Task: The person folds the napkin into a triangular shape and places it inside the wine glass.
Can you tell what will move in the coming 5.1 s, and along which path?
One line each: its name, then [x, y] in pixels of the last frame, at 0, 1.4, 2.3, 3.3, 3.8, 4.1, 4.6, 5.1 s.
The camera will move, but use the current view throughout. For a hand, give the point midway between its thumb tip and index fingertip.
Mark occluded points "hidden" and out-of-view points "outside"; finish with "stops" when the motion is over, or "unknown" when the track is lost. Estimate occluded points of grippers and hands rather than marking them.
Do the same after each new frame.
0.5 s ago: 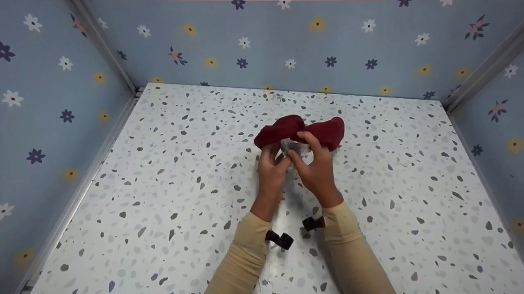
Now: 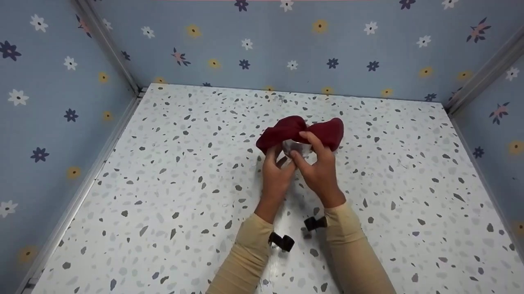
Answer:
dark red cloth napkin: [302, 131] [306, 131] [317, 128] [309, 128] [306, 127] [306, 126] [307, 126] [312, 121]
right hand: [290, 139] [319, 129] [324, 129] [320, 141] [317, 143] [318, 148] [314, 154] [309, 159]

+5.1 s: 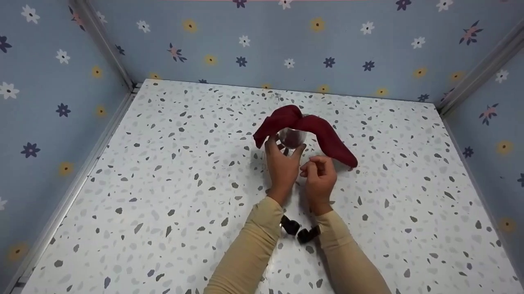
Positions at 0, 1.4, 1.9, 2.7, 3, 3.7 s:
left hand: [286, 134] [288, 133] [281, 142] [280, 161] [269, 165] [254, 168]
right hand: [306, 157] [311, 154] [308, 148] [303, 157] [306, 158] [316, 163]

